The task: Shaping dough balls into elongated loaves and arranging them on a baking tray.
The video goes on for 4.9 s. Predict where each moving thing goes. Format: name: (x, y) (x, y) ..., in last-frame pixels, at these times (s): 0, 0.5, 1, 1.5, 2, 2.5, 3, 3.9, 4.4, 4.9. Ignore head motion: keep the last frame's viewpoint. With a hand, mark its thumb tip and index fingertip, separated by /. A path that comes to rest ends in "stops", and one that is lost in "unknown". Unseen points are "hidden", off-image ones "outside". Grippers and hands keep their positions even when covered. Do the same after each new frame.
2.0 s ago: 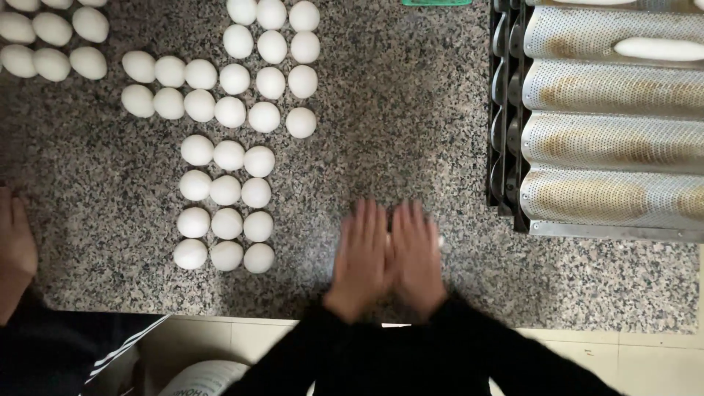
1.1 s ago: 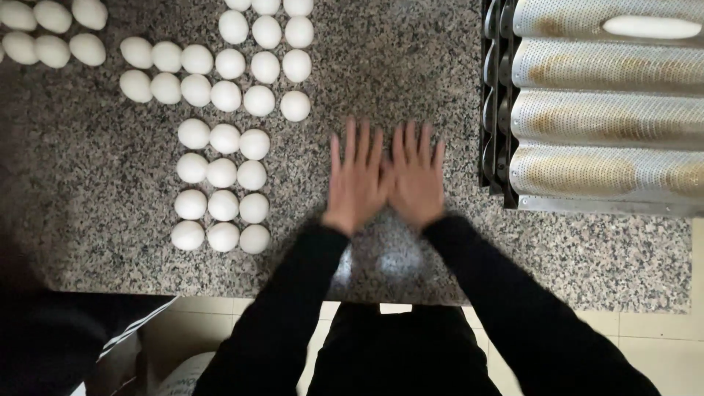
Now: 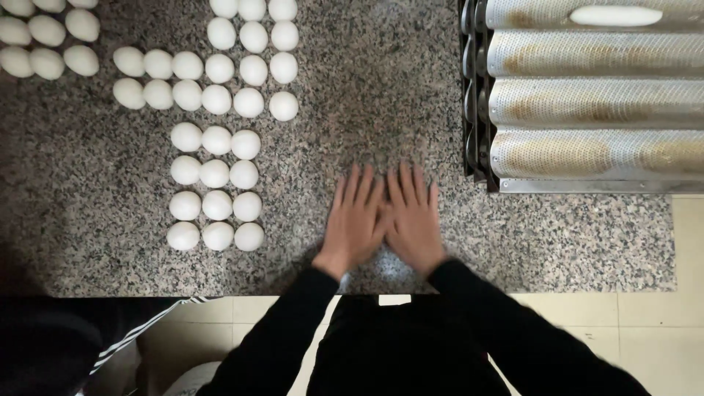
white dough piece: hidden (386, 225) (504, 195) (572, 69) (549, 64) stops
white dough piece: (129, 62) (129, 62) (129, 62) (129, 62) (129, 62) (129, 62) (129, 62) (134, 29) (338, 119) (351, 165)
left hand: (393, 209)/(382, 178) (370, 233)/(374, 218) (486, 219)/(500, 177) (537, 81)/(551, 62) (509, 73)/(517, 55) (518, 91)/(528, 69) (255, 138)/(256, 125) (121, 117)/(118, 113) (333, 119)/(335, 96) (330, 141)/(339, 141)
right hand: (382, 204)/(388, 170) (398, 236)/(393, 213) (526, 203)/(511, 170) (602, 79)/(593, 63) (591, 64)/(583, 52) (554, 113)/(562, 82) (349, 202)/(351, 168) (339, 218)/(331, 149) (335, 134)/(348, 118) (344, 165)/(354, 140)

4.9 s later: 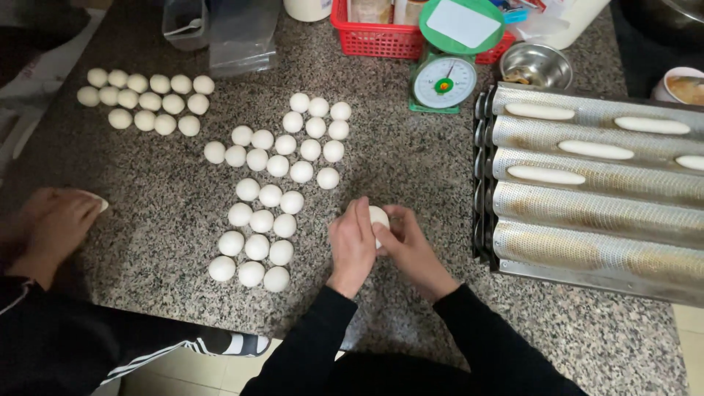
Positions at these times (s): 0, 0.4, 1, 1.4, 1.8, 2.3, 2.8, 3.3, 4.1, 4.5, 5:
white dough piece: (377, 223) (411, 228) (394, 231) (408, 238) (385, 200) (389, 232) (386, 230) (383, 227) (387, 233) stops
left hand: (364, 203)/(370, 206) (400, 228)/(403, 232) (375, 223)/(392, 230) (418, 222)/(410, 246) (398, 203)/(399, 215) (377, 266)/(385, 243) (380, 241)/(386, 218) (384, 249)/(383, 233) (383, 262)/(385, 239) (385, 258)/(383, 238) (384, 270)/(385, 245)
right hand: (372, 223)/(381, 208) (429, 201)/(414, 240) (377, 216)/(388, 239) (421, 213)/(410, 212) (452, 222)/(446, 221) (392, 267)/(391, 244) (388, 234)/(387, 219) (392, 245)/(392, 231) (386, 262)/(383, 241) (392, 257)/(388, 239) (388, 270)/(384, 246)

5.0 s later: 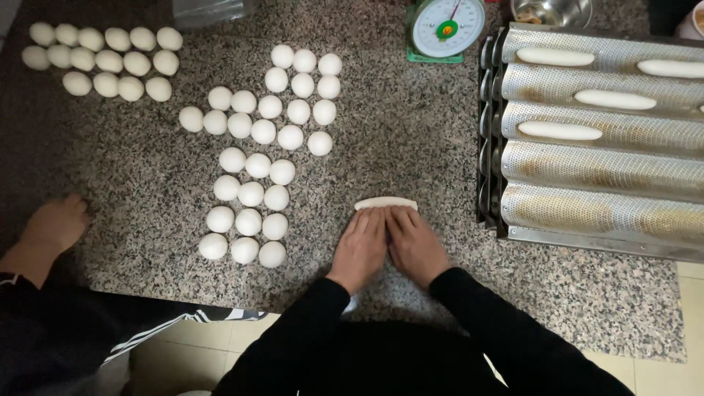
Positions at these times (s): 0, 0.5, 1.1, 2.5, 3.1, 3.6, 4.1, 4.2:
white dough piece: (386, 204) (387, 207) (387, 208) (383, 214) (390, 223) (383, 266) (380, 209) hidden
left hand: (383, 238)/(384, 213) (385, 241)/(386, 216) (386, 241)/(387, 216) (388, 241)/(387, 215) (386, 236)/(381, 232) (392, 305)/(382, 266) (395, 170)/(386, 144) (394, 208)/(387, 176)
right hand: (387, 239)/(382, 214) (387, 241)/(385, 219) (386, 239)/(383, 219) (393, 242)/(391, 218) (401, 242)/(398, 230) (386, 294)/(380, 267) (381, 168)/(401, 144) (377, 208)/(387, 177)

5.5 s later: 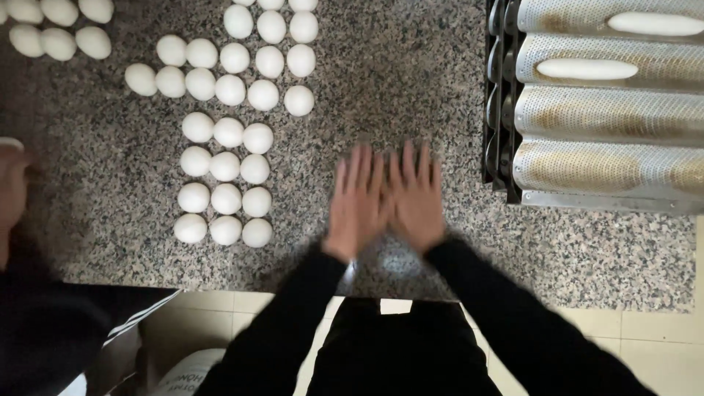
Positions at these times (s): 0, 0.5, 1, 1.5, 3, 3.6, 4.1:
white dough piece: hidden (396, 248) (394, 241) (393, 235) outside outside outside
left hand: (394, 192)/(380, 153) (413, 300)/(399, 253) (402, 162)/(389, 131) (374, 254)/(379, 224) (696, 85)/outside outside (515, 148)/(525, 120)
right hand: (381, 185)/(389, 147) (392, 287)/(393, 251) (393, 161)/(404, 129) (407, 253)/(406, 221) outside outside outside

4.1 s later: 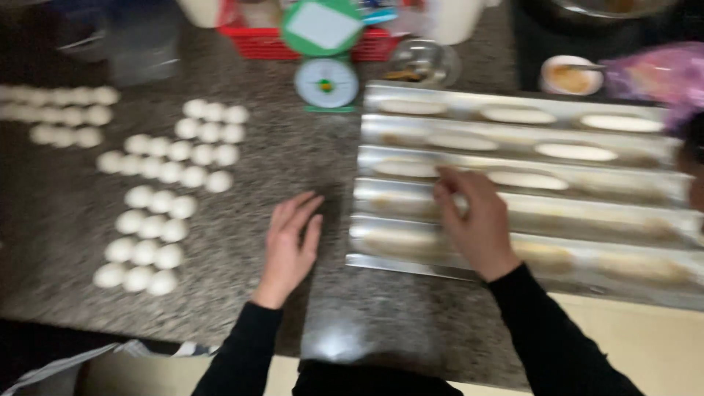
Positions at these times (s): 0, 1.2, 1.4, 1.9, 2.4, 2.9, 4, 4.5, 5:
white dough piece: (137, 144) (137, 147) (113, 142) (230, 220) (246, 231) (243, 215) (190, 189) (272, 227) (270, 225)
left hand: (317, 218)/(322, 199) (145, 151)/(131, 149) (125, 149)/(104, 125) (204, 204)/(222, 199) (222, 214)/(234, 222) (234, 218)/(257, 231) (206, 204)/(207, 184) (257, 259)/(263, 235) (267, 236)/(275, 216)
right hand: (439, 189)/(439, 170) (219, 265)/(232, 221) (220, 234)/(236, 223) (234, 224)/(248, 217) (256, 220)/(255, 229) (245, 194)/(241, 232) (330, 216)/(333, 215) (279, 257)/(279, 237) (274, 234)/(275, 218)

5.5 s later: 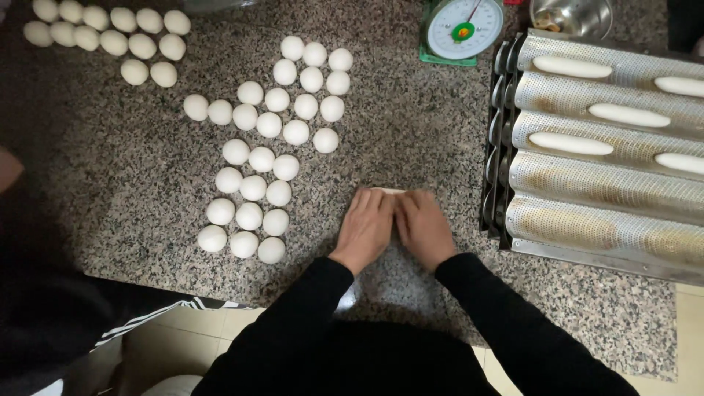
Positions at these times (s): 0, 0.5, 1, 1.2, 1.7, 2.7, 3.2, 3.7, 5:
white dough piece: (388, 192) (392, 195) (391, 200) (391, 199) (393, 203) (392, 206) (391, 211) (387, 208) (391, 271)
left hand: (386, 212)/(388, 197) (387, 221)/(389, 200) (387, 232)/(390, 206) (388, 227)/(390, 204) (387, 234)/(391, 209) (385, 237)/(389, 212) (388, 245)/(390, 221) (388, 233)/(390, 209) (396, 318)/(382, 277)
right hand: (395, 212)/(397, 197) (392, 227)/(389, 205) (392, 232)/(389, 209) (395, 228)/(391, 206) (395, 235)/(391, 213) (399, 231)/(394, 213) (393, 247)/(388, 222) (396, 232)/(392, 208) (383, 310)/(380, 277)

